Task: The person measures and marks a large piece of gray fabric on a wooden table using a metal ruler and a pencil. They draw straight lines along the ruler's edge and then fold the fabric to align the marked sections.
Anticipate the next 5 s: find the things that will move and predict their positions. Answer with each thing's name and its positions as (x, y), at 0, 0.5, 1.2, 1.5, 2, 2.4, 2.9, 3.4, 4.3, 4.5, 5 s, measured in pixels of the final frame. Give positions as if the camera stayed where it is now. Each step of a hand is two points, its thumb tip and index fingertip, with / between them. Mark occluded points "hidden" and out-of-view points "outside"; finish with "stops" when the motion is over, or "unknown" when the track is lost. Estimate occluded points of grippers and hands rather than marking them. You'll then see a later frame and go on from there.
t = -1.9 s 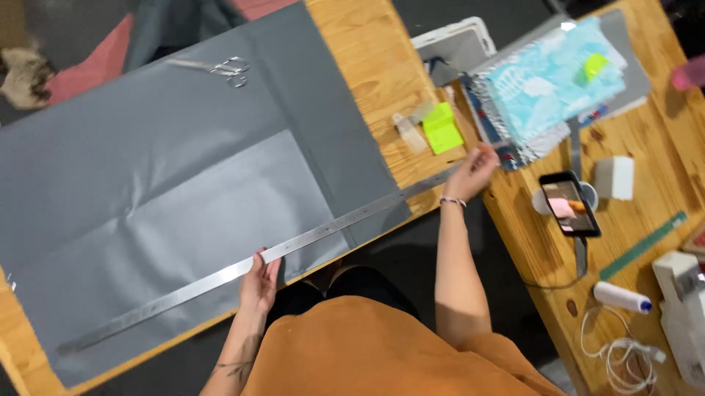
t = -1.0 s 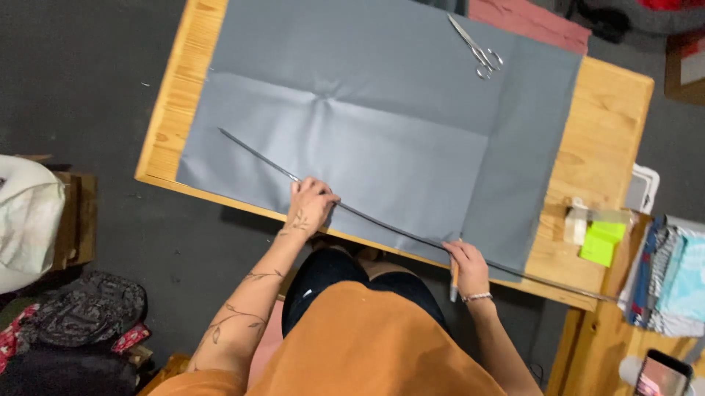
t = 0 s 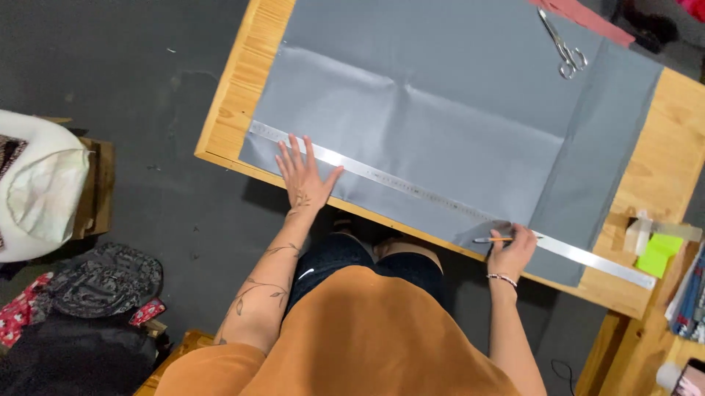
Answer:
long metal ruler: (435, 198) (434, 196) (437, 195) (439, 194) (436, 188) (420, 186) stops
left hand: (344, 167)/(307, 137) (265, 173)/(269, 153) (305, 151)/(273, 132) (307, 152)/(275, 132) (305, 151)/(272, 131) (301, 150)/(267, 131) (296, 151)/(262, 130) (294, 150)/(262, 131) (310, 151)/(261, 130) (320, 153)/(259, 130) (318, 153)/(258, 129)
right hand: (491, 232)/(514, 225) (496, 231)/(513, 223) (495, 232)/(520, 224) (497, 233)/(524, 221) (498, 231)/(526, 217) (497, 232)/(510, 225) stops

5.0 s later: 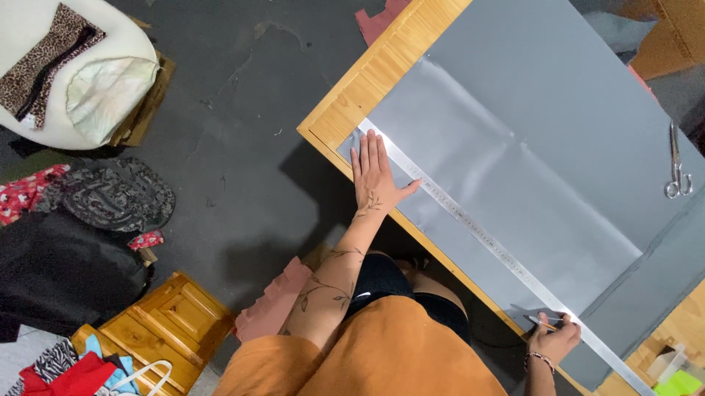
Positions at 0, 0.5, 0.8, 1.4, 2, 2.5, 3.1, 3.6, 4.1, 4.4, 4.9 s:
long metal ruler: (496, 249) (493, 245) (494, 243) (498, 248) (524, 263) (529, 272) (483, 262) (474, 259) stops
orange pencil with clear cap: (545, 324) (547, 325) (548, 324) (547, 322) (548, 324) (546, 342) (669, 389) (617, 346) (606, 335) stops
left hand: (422, 180)/(377, 135) (422, 178)/(378, 133) (422, 178)/(376, 134) (425, 179)/(378, 133) (433, 185)/(395, 135) (441, 182)/(400, 134) (417, 176)/(389, 132) (412, 176)/(389, 135) stops
right hand: (544, 314)/(561, 316) (544, 314)/(561, 317) (544, 313)/(562, 316) (543, 313)/(567, 319) (544, 312)/(572, 316) (553, 320)/(572, 326) (648, 362)/(652, 365) (590, 323)/(597, 327) (582, 317)/(588, 317) stops

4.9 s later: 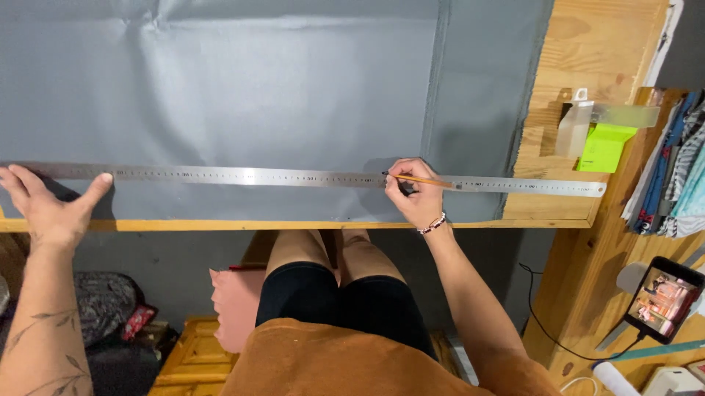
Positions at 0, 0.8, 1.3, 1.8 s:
orange pencil with clear cap: (421, 180) (430, 185) (439, 177) (436, 177)

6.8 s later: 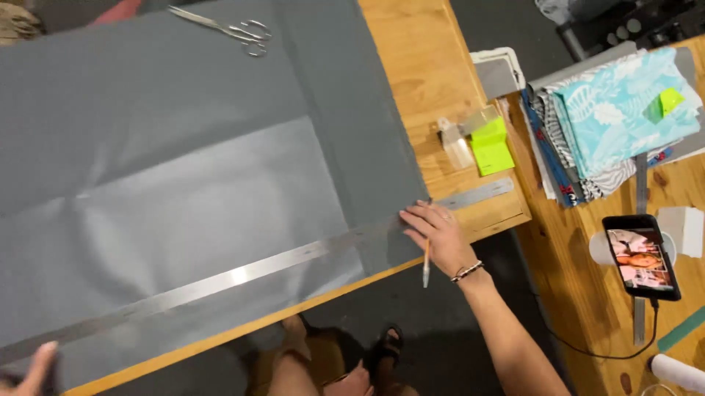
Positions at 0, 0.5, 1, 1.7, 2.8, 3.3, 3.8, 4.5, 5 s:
long metal ruler: (259, 267) (258, 272) (239, 288) stops
orange pencil with clear cap: (427, 255) (407, 245) (335, 308) (349, 319) (347, 290) (348, 299) (340, 294) (338, 289) (347, 310)
large gray fabric: (193, 171) (193, 171) (193, 171) (193, 171) (193, 171) (193, 171) (193, 171) (186, 168) (192, 192)
left hand: (54, 343)/(34, 341) (78, 357)/(36, 343) (198, 379)/(188, 354) (206, 350)/(203, 328) (123, 392)/(108, 381) (110, 385)/(126, 377) (113, 380)/(122, 377) (122, 363)/(126, 366) (140, 390)/outside
right hand: (406, 230)/(401, 214) (396, 227)/(402, 212) (322, 290)/(313, 274) (341, 296)/(329, 286) (333, 313)/(327, 305) (321, 304)/(324, 296) (303, 293)/(316, 297) (304, 294)/(312, 302) (317, 321)/(323, 330)

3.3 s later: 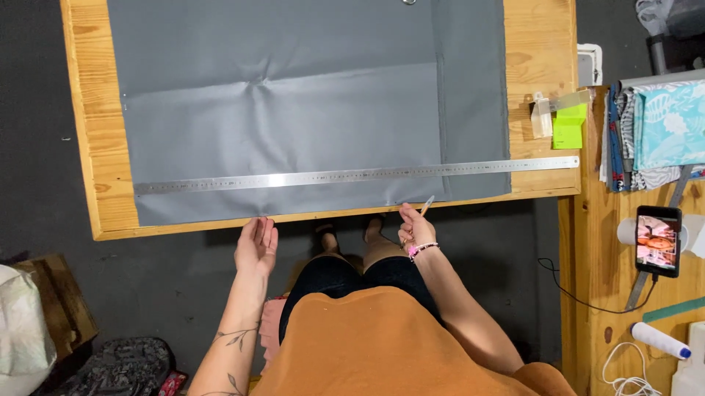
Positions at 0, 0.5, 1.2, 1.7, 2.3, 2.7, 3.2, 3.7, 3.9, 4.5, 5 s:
long metal ruler: (358, 175) (358, 175) (358, 175) (358, 175) (358, 175) (358, 175) (358, 175) (372, 231) (377, 229) (411, 155) (397, 138)
orange pencil with clear cap: (423, 211) (421, 204) (420, 201) (422, 217) (429, 247) (435, 252) (450, 250) (443, 232) (445, 228) (437, 150) (429, 124)
large gray fabric: (312, 82) (312, 82) (310, 82) (312, 103) (317, 128) (319, 136) (322, 133) (320, 133) (320, 128) (317, 121) (309, 113)
left hand: (256, 219)/(259, 220) (258, 217)/(260, 218) (261, 209)/(259, 213) (270, 230)/(270, 237) (282, 262)/(279, 273) (288, 266)/(283, 275) (288, 268)/(277, 278) (288, 270)/(279, 278) (288, 267)/(277, 279) (290, 251)/(289, 262) (270, 234)/(273, 248)
right hand: (402, 209)/(403, 205) (395, 196)/(399, 203) (393, 198)/(396, 206) (398, 219)/(399, 227) (405, 247)/(406, 255) (412, 253)/(414, 261) (433, 247)/(448, 256) (425, 225)/(425, 231) (424, 222)/(428, 231) (417, 153)/(428, 153) (409, 133)/(418, 141)

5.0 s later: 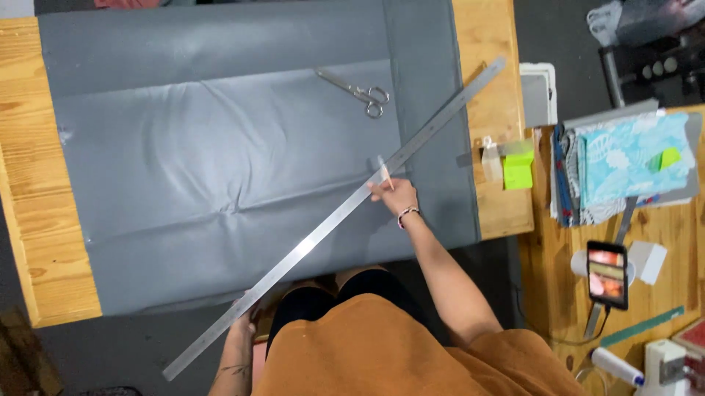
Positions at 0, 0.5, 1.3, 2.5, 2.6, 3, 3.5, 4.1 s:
long metal ruler: (352, 201) (354, 189) (354, 168) (354, 168) (354, 168) (354, 168) (354, 168) (352, 160)
orange pencil with clear cap: (387, 175) (381, 168) (366, 121) (350, 103) (353, 88) (354, 49) (356, 32) (356, 25)
large gray fabric: (270, 160) (268, 155) (272, 148) (272, 148) (272, 148) (287, 151) (289, 142) (278, 144)
silver scissors: (358, 93) (358, 93) (360, 90) (330, 154) stops
left hand: (233, 297)/(240, 306) (269, 296)/(266, 302) (342, 203)/(346, 178) (283, 117)/(279, 91) (284, 119)/(279, 90) (261, 98)/(242, 68) (162, 43)/(123, 21) (314, 232)/(305, 223)
right hand: (368, 185)/(378, 191) (369, 180)/(391, 189) (367, 125)/(370, 107) (346, 111)/(350, 85) (345, 96)/(354, 64) (342, 59)/(357, 19) (338, 48)/(358, 6) (339, 42)/(362, 2)

